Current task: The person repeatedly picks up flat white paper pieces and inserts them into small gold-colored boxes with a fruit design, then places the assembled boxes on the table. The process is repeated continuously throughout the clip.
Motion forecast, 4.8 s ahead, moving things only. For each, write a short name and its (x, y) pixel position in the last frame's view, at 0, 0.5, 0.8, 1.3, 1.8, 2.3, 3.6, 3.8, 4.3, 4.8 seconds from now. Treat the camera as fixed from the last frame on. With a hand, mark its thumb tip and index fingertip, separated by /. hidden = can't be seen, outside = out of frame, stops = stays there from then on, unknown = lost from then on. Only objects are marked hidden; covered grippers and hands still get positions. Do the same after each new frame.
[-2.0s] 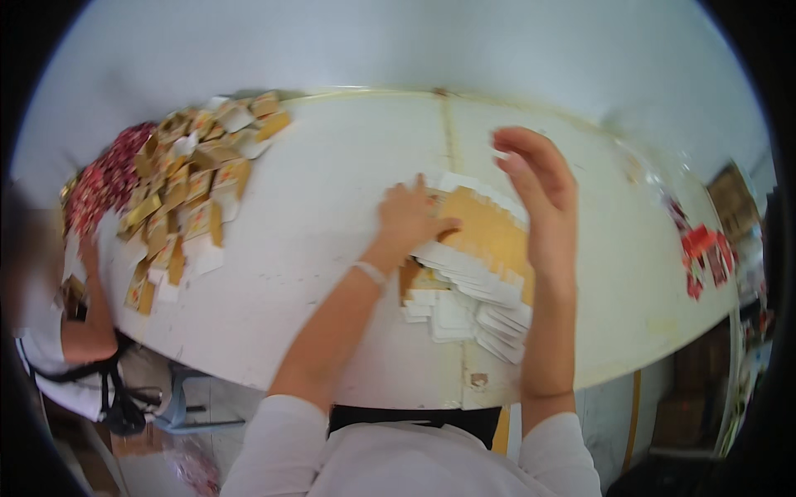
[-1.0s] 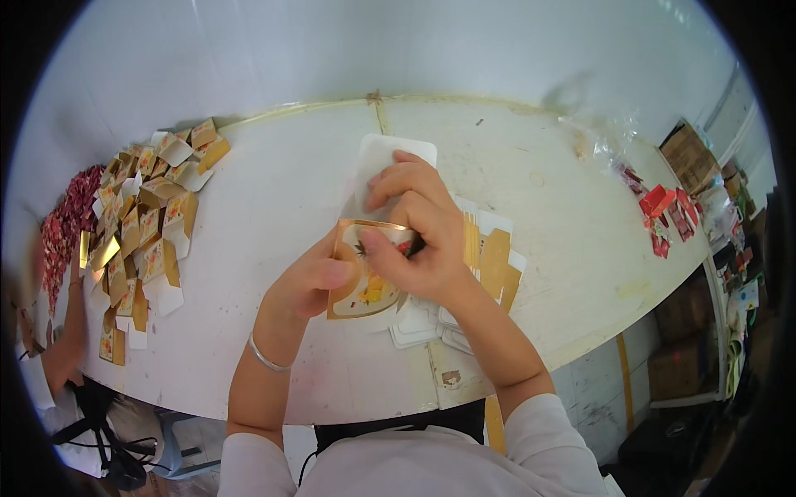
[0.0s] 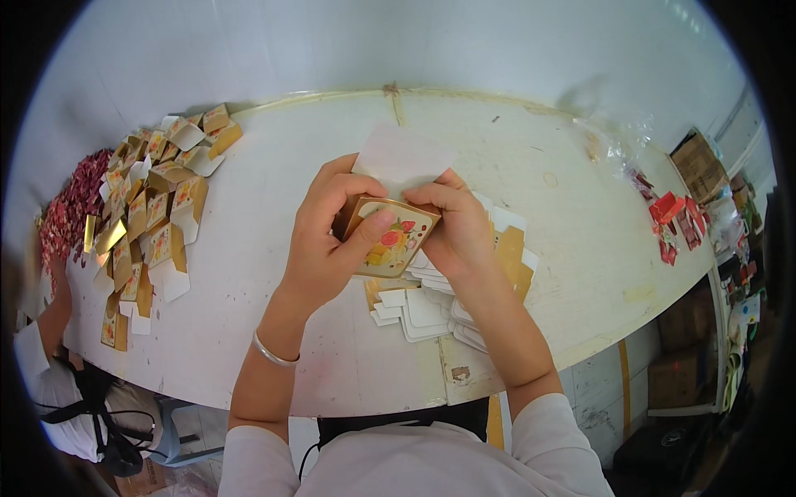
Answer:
gold fruit-print box: (389, 234) (375, 227) (374, 230) (370, 239) (266, 154) (225, 157) stops
gold fruit-print box: hidden hidden hidden hidden (383, 209) (386, 202) (395, 233) (393, 220) (365, 225) (372, 236)
left hand: (387, 214)/(379, 187) (381, 216)/(344, 162) (383, 223)/(352, 159) (373, 219)/(337, 146) (292, 161)/(269, 146) (403, 219)/(358, 192) (403, 246)/(355, 150) (386, 236)/(365, 176) (360, 211)/(336, 150) (375, 239)/(357, 160)
right hand: (414, 191)/(404, 161) (392, 194)/(369, 173) (401, 188)/(365, 166) (393, 210)/(361, 186) (423, 167)/(435, 121) (433, 164)/(433, 134) (472, 149)/(437, 126) (430, 158)/(391, 149) (400, 192)/(369, 174) (395, 196)/(374, 178)

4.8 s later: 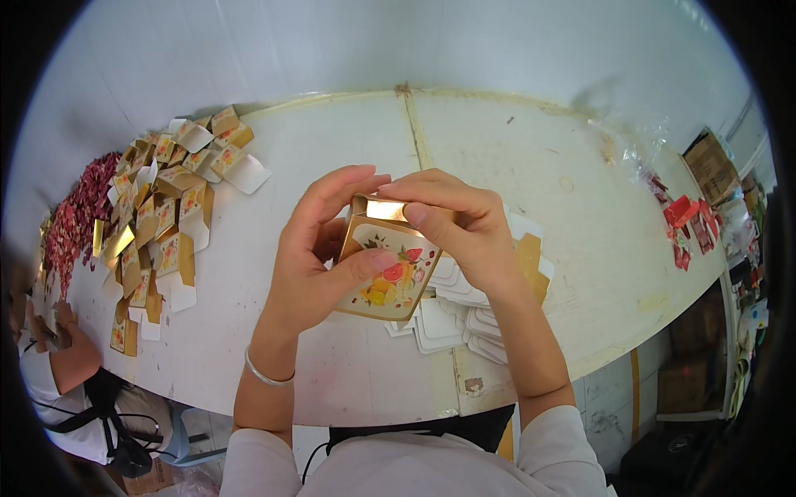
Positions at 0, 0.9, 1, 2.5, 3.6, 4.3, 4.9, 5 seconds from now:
gold fruit-print box: (387, 262) (373, 251) (385, 250) (149, 136) stops
gold fruit-print box: hidden hidden hidden (399, 211) (404, 240) (396, 245) (388, 246) (386, 247)
left hand: (389, 257)/(369, 172) (368, 225)/(355, 204) (374, 228)/(362, 208) (421, 232)/(392, 214) (400, 228)/(373, 190) (404, 237)/(379, 159) (389, 219)/(379, 184) (382, 214)/(369, 190)
right hand: (411, 211)/(388, 192) (401, 225)/(395, 203) (403, 224)/(397, 200) (415, 193)/(434, 189) (438, 198)/(414, 166) (419, 199)/(398, 181) (414, 215)/(393, 193) (408, 216)/(394, 195)

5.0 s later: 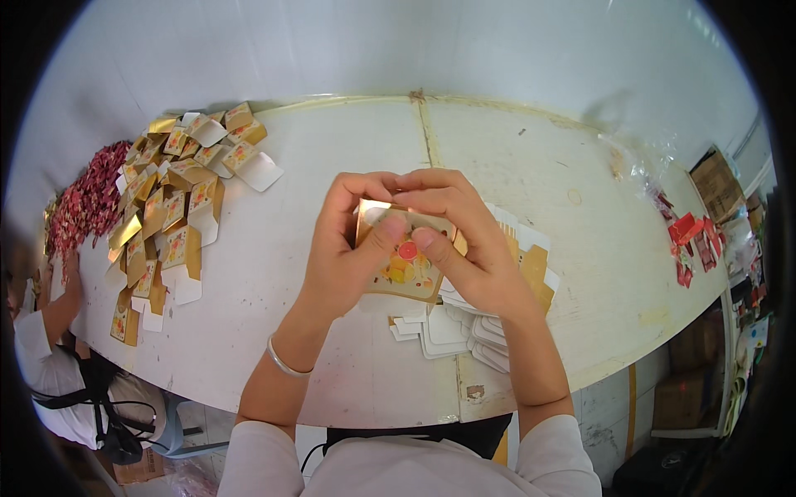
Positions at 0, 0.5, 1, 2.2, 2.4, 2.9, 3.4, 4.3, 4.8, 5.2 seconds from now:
gold fruit-print box: (402, 251) (232, 153) hidden hidden hidden hidden hidden hidden hidden hidden
gold fruit-print box: hidden (402, 214) (421, 204) (447, 232) (445, 240) (418, 235) (420, 240) (190, 125) (140, 175) (140, 175)
gold fruit-print box: hidden hidden hidden hidden hidden hidden hidden (409, 215) (416, 209) (418, 183)
left hand: (400, 218)/(387, 194) (239, 143)/(199, 122) (432, 223)/(387, 191) (440, 249)/(399, 159) (424, 242)/(413, 188) (413, 223)/(384, 160) (426, 254)/(396, 162) (197, 130)/(161, 108) (434, 229)/(396, 202) (443, 204)/(415, 191)
right hand: (425, 221)/(413, 200) (477, 188)/(483, 146) (475, 179)/(477, 147) (510, 163)/(476, 152) (461, 191)/(434, 164) (449, 206)/(422, 200) (443, 201)/(426, 179) (516, 166)/(518, 124) (488, 173)/(481, 148) (454, 179)/(460, 160)

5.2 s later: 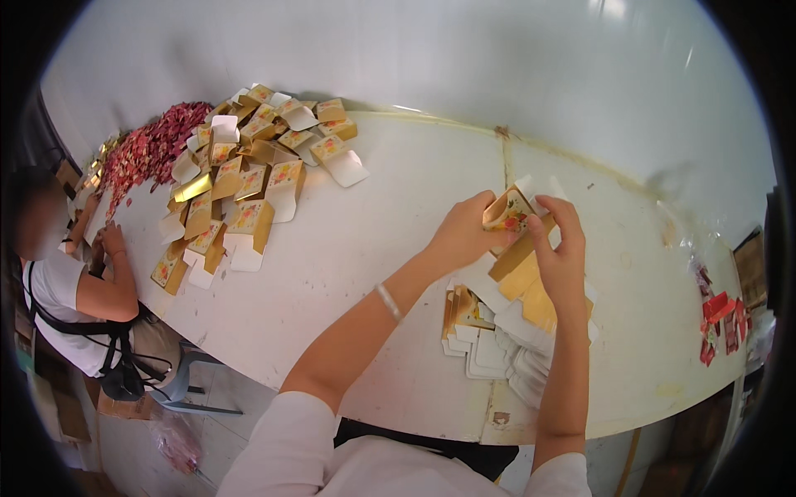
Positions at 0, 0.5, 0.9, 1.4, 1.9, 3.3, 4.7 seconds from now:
gold fruit-print box: (511, 216) (511, 267) (541, 259) (542, 259) (524, 260) hidden hidden
gold fruit-print box: hidden hidden hidden hidden hidden (525, 253) (507, 264)
left hand: (514, 238)/(491, 221) (504, 293)/(515, 239) (517, 274)/(485, 181) (497, 246)/(479, 184) (499, 266)/(489, 183) (468, 228)/(436, 184) (484, 235)/(456, 164)
right hand: (531, 218)/(539, 202) (489, 252)/(511, 265) (577, 210)/(544, 192) (520, 246)/(507, 222) (516, 233)/(506, 214) (586, 213)/(589, 186) (574, 204)/(554, 183)

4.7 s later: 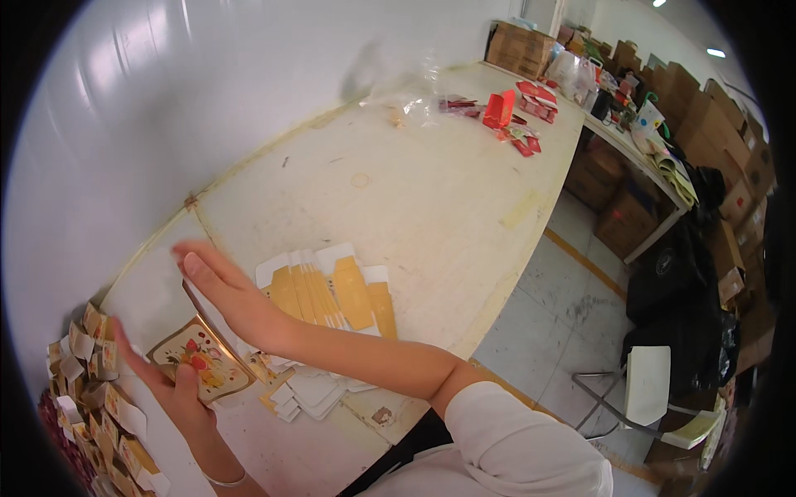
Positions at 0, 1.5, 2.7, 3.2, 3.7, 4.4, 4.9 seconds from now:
gold fruit-print box: (201, 360) (205, 380) hidden hidden hidden hidden hidden
gold fruit-print box: hidden hidden hidden (267, 314) (235, 315) (190, 348) (205, 365)
left hand: (172, 359)/(130, 320) (192, 373)/(128, 315) (71, 384)/(49, 392) (289, 325)/(236, 300) (215, 311)/(213, 292) (156, 354)/(139, 319) (206, 361)/(167, 320)
right hand: (185, 267)/(176, 258) (182, 331)/(157, 329) (183, 296)/(175, 234) (258, 295)/(270, 281) (223, 273)/(246, 285) (188, 269)/(170, 289) (197, 310)/(197, 304)

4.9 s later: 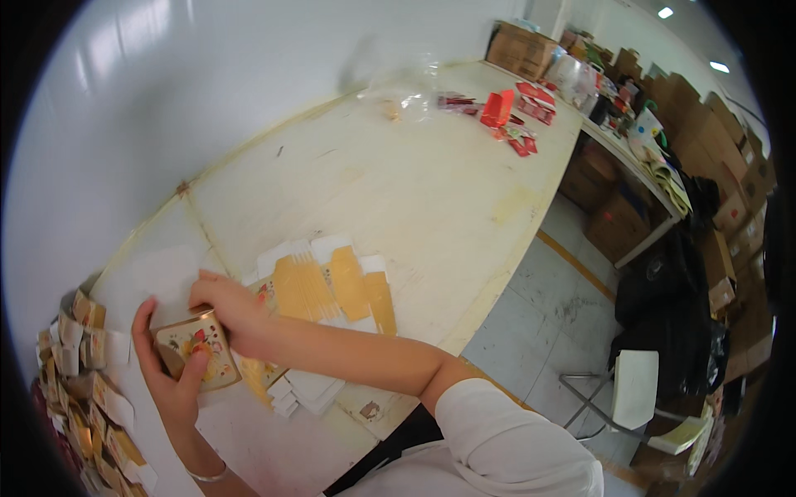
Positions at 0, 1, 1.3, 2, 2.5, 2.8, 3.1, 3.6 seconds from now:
gold fruit-print box: (195, 353) (192, 351) (180, 349) hidden hidden hidden hidden hidden
gold fruit-print box: hidden hidden hidden (263, 309) (286, 303) (278, 299) (246, 340) (216, 355)
left hand: (197, 349)/(158, 305) (205, 348)/(140, 295) (172, 329)/(147, 308) (250, 335)/(229, 310) (310, 337)/(267, 297) (301, 327)/(245, 283) (248, 351)/(277, 311) (222, 359)/(208, 290)
right hand: (190, 297)/(190, 290) (182, 312)/(163, 306) (172, 317)/(153, 294) (253, 273)/(270, 263) (252, 263)/(270, 258) (244, 239)/(264, 244) (209, 266)/(210, 272) (191, 314)/(212, 319)

